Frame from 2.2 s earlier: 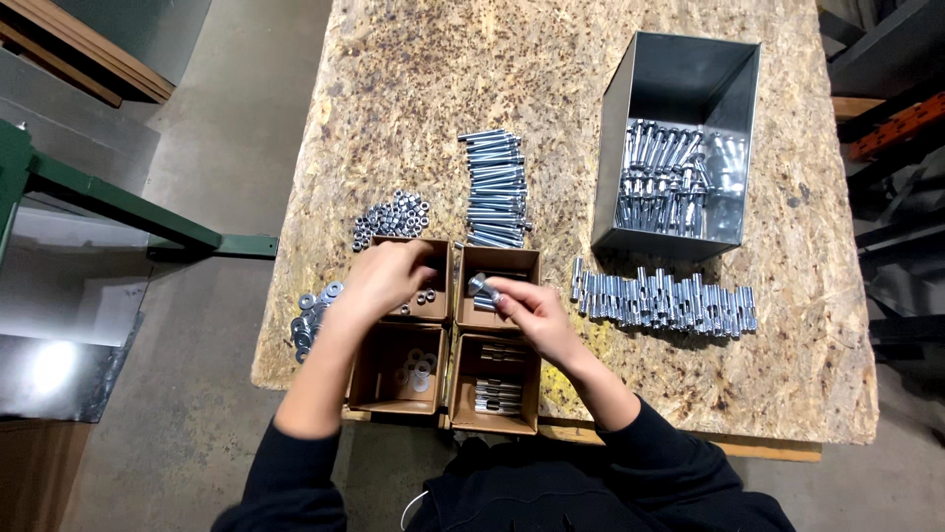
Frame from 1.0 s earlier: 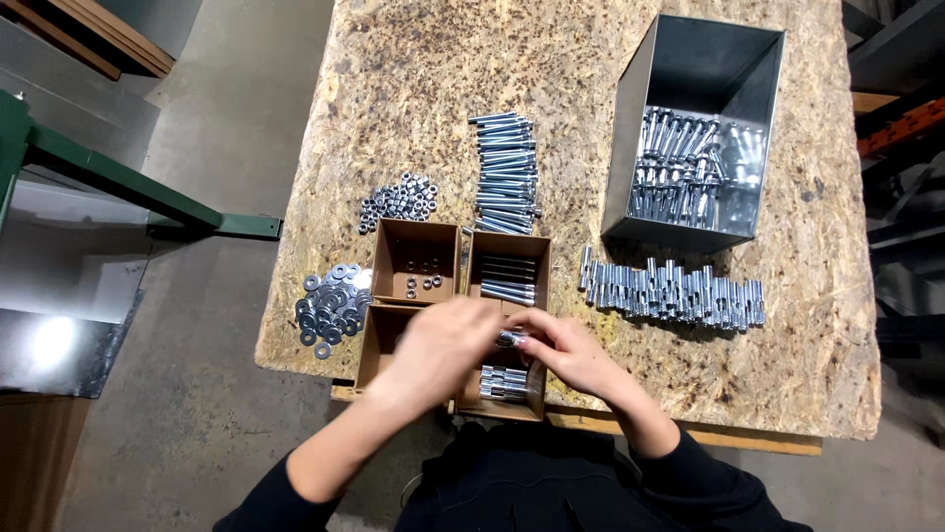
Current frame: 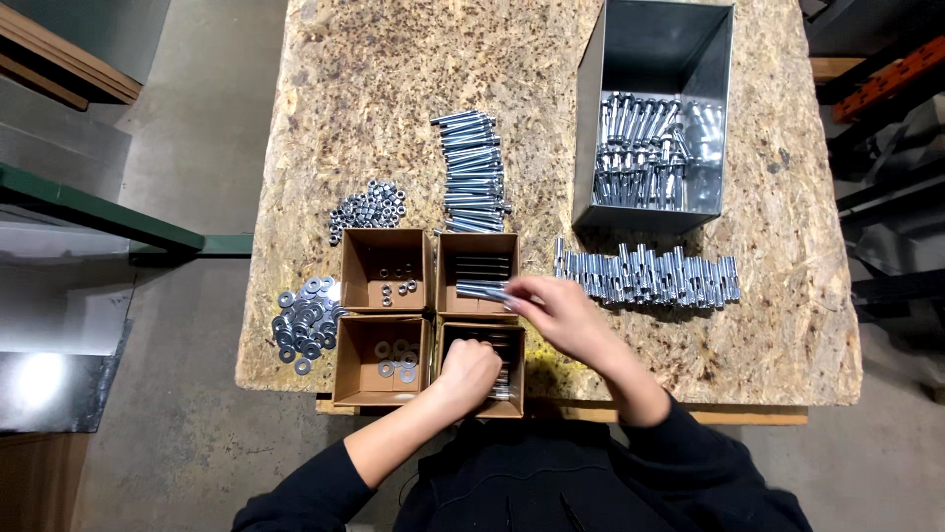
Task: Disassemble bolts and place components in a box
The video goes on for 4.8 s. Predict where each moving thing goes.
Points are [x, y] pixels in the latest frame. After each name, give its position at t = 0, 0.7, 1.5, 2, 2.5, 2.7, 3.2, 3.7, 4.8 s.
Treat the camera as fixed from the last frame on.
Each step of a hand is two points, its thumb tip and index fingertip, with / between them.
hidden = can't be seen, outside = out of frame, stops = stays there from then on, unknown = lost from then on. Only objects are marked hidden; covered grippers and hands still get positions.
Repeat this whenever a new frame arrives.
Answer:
steel bolt: [489, 293] [483, 304] [479, 313] [479, 313] [479, 313] [479, 313] [479, 313] [479, 313] hidden
steel bolt: hidden hidden hidden hidden [634, 102] [642, 139] [515, 282] [471, 293] [415, 273]
steel sleeve: hidden hidden hidden hidden [633, 103] [640, 142] [519, 284] [475, 294] [415, 273]
flat steel washer: hidden hidden hidden hidden [646, 78] [614, 123] [506, 276] [460, 287] hidden
steel hex nut: hidden hidden hidden hidden [647, 71] [615, 115] [501, 273] [452, 285] hidden
left hand: [485, 365]/[484, 367] [412, 346]/[416, 332] [504, 241]/[512, 239] [452, 266]/[460, 263] [451, 278]/[459, 272] [456, 276]/[466, 265] [496, 278]/[499, 265] [437, 289]/[446, 285] [396, 247]/[382, 271]
right hand: [510, 304]/[500, 295] [490, 291]/[487, 292] [658, 126]/[658, 118] [610, 125]/[607, 127] [630, 98]/[629, 106] [646, 130]/[638, 127] [519, 280]/[497, 272] [475, 293]/[458, 283] [413, 271]/[400, 260]

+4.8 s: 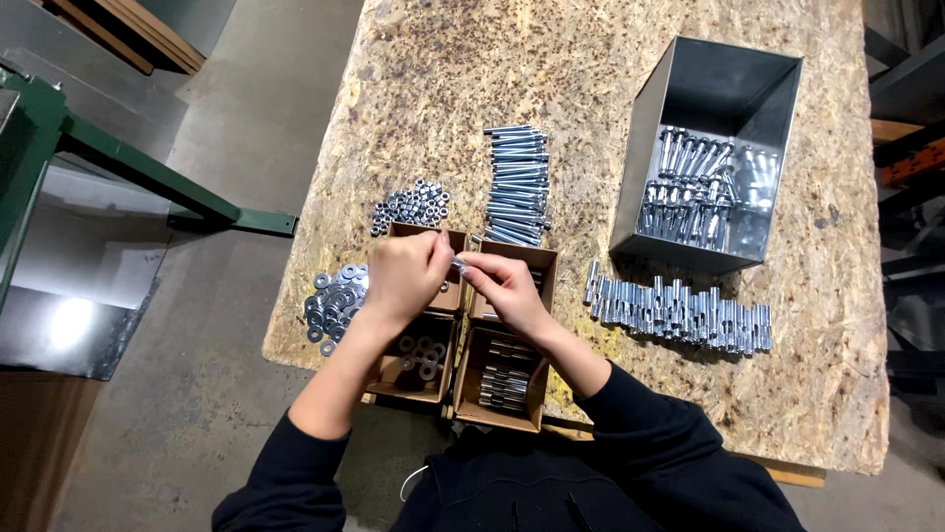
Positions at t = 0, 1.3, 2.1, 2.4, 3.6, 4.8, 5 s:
steel bolt: [464, 267] [472, 293] [519, 355] [545, 365] [540, 312] [511, 320] [511, 320]
steel sleeve: [464, 267] [471, 293] [515, 355] hidden hidden hidden hidden
left hand: [450, 239]/[432, 261] [454, 299]/[464, 276] [462, 352]/[465, 341] [509, 353]/[510, 357] [479, 339]/[486, 341] [455, 305]/[460, 302] [512, 300]/[515, 295]
right hand: [463, 265]/[451, 253] [482, 300]/[469, 287] [530, 363]/[518, 348] [544, 373]/[535, 349] [567, 330]/[555, 315] [576, 263]/[581, 261] [678, 218]/[675, 216]

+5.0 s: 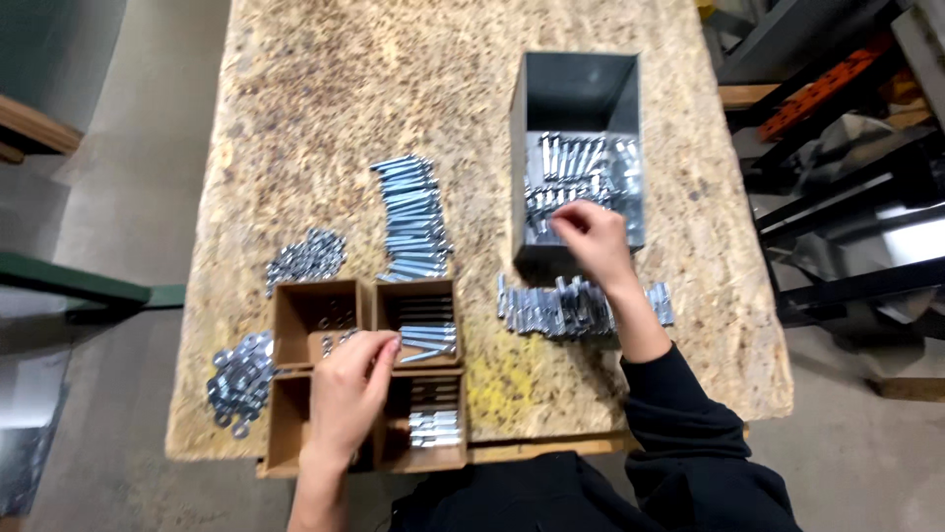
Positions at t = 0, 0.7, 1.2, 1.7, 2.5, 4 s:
steel bolt: hidden hidden [587, 144] [499, 320] [393, 376] [404, 330]
steel sleeve: hidden hidden [587, 147] [501, 321] [395, 378] [402, 328]
flat steel washer: hidden hidden [594, 123] [488, 313] [381, 372] [388, 320]
steel hex nut: hidden hidden [596, 117] [482, 311] [369, 373] hidden
left hand: [392, 345]/[397, 338] [355, 334]/[362, 324] [349, 338]/[358, 328] [433, 327]/[441, 308] [356, 383]/[359, 370] [352, 315]/[360, 312]
right hand: [548, 224]/[545, 223] [540, 155]/[544, 155] [582, 143]/[585, 152] [509, 321]/[492, 305] [405, 378]/[384, 368] [409, 335]/[395, 325]

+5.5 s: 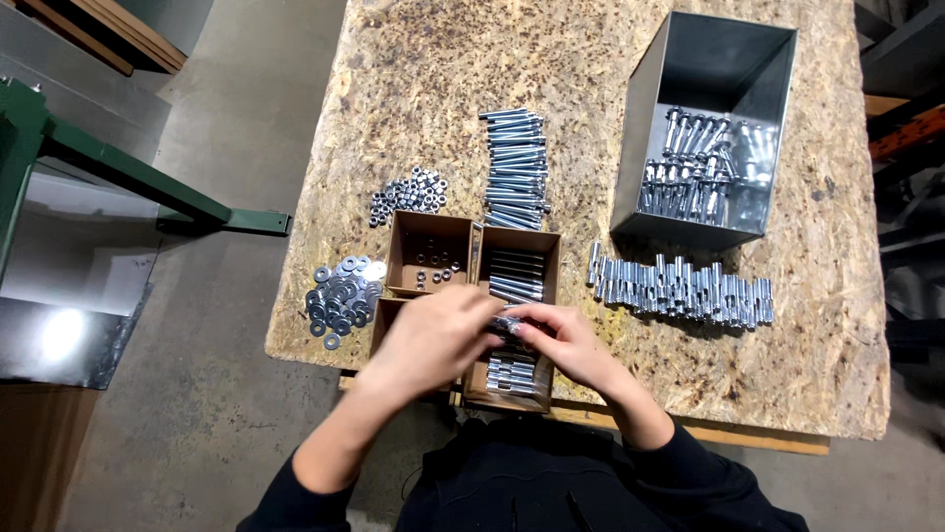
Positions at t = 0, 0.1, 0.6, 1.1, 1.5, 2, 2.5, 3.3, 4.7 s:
steel bolt: [511, 325] [526, 323] [617, 313] [575, 297] hidden hidden hidden hidden hidden
steel bolt: hidden hidden hidden hidden hidden hidden hidden [666, 117] [476, 279]
steel sleeve: hidden hidden hidden hidden hidden hidden hidden [666, 118] [479, 280]
flat steel washer: hidden hidden hidden hidden hidden hidden hidden [663, 105] [466, 276]
steel hex nut: hidden hidden hidden hidden hidden hidden hidden [662, 99] [458, 273]
left hand: [490, 334]/[492, 311] [505, 330]/[512, 317] [495, 360]/[496, 365] [503, 382]/[501, 379] [487, 329]/[499, 324] [443, 326]/[449, 314] [512, 250]/[523, 249] [463, 258]/[472, 249] [437, 267]/[449, 266]
right hand: [518, 328]/[504, 314] [524, 329]/[509, 312] [623, 320]/[611, 315] [584, 305]/[570, 287] [509, 287]/[510, 286] [528, 279]/[524, 285] [704, 170]/[705, 163] [660, 128]/[669, 141] [485, 288]/[468, 279]

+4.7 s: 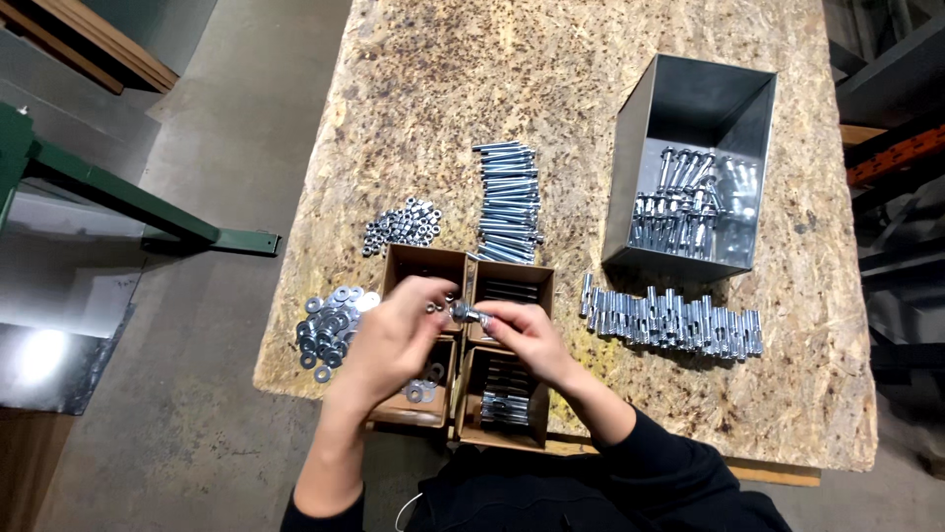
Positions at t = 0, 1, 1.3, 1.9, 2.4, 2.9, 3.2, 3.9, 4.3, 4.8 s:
steel bolt: [475, 315] [475, 298] [522, 290] [495, 323] [500, 336] [493, 369] [519, 383] [596, 362] [530, 317] hidden
steel sleeve: [478, 316] [477, 298] [521, 289] [495, 323] [497, 335] [487, 367] hidden hidden hidden hidden
flat steel washer: [465, 312] [460, 294] [507, 280] [478, 316] hidden hidden hidden hidden hidden hidden
left hand: [438, 306]/[450, 305] [422, 269]/[416, 308] [442, 289]/[439, 281] [478, 334]/[489, 300] [422, 388]/[426, 367] [452, 388]/[450, 363] [483, 386]/[482, 380] [496, 408]/[498, 405] [501, 392]/[514, 390] [420, 367]/[429, 359]
right hand: [484, 324]/[467, 314] [480, 308]/[469, 294] [522, 300]/[514, 284] [502, 329]/[491, 315] [509, 345]/[495, 329] [498, 380]/[487, 362] [524, 392]/[515, 379] [607, 369]/[597, 363] [532, 325]/[530, 315] [506, 317]/[506, 322]

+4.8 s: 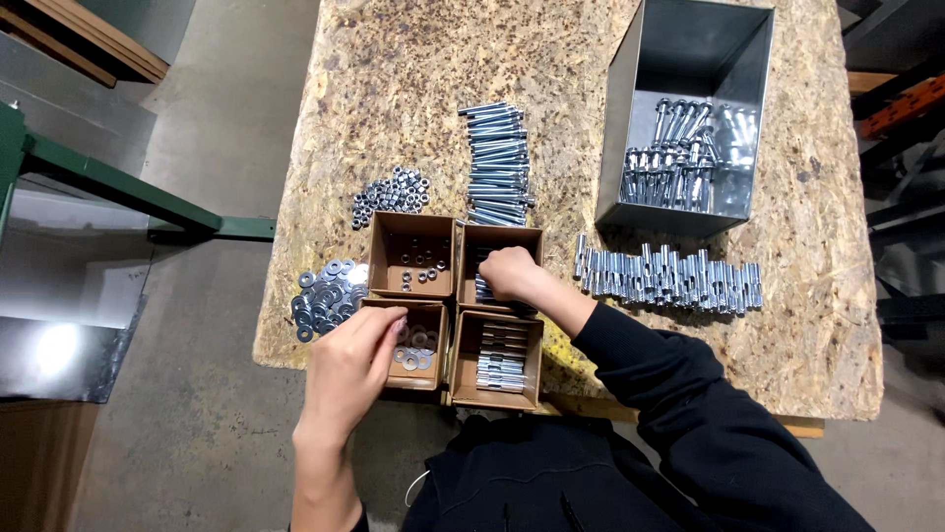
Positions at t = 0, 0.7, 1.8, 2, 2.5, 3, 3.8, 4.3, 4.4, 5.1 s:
steel bolt: hidden hidden [667, 100] [689, 108] [545, 279] [476, 269] [438, 270] [446, 254] [446, 253] [504, 250]
steel sleeve: hidden hidden [667, 103] [687, 112] [547, 281] [478, 270] [439, 272] [448, 256] [448, 254] [502, 249]
flat steel washer: hidden hidden [673, 80] [702, 83] [537, 272] [464, 262] [431, 267] [438, 251] [438, 249] [489, 241]
steel hex nut: hidden hidden [674, 74] [703, 77] [535, 266] [457, 259] hidden hidden hidden hidden
left hand: [397, 324]/[407, 316] [459, 289]/[466, 282] [474, 280]/[482, 272] [485, 272]/[494, 260] [535, 262]/[537, 246] [443, 262]/[439, 268] [416, 263]/[421, 250] [422, 238]/[426, 244] [431, 244]/[430, 238] [426, 261]/[429, 253]
right hand: [497, 281]/[498, 286] [611, 220]/[608, 217] [666, 105]/[671, 116] [686, 117]/[681, 113] [545, 279]/[527, 264] [479, 276]/[462, 263] [435, 270]/[418, 262] [445, 264]/[430, 253] [445, 262]/[430, 251] [504, 256]/[494, 242]

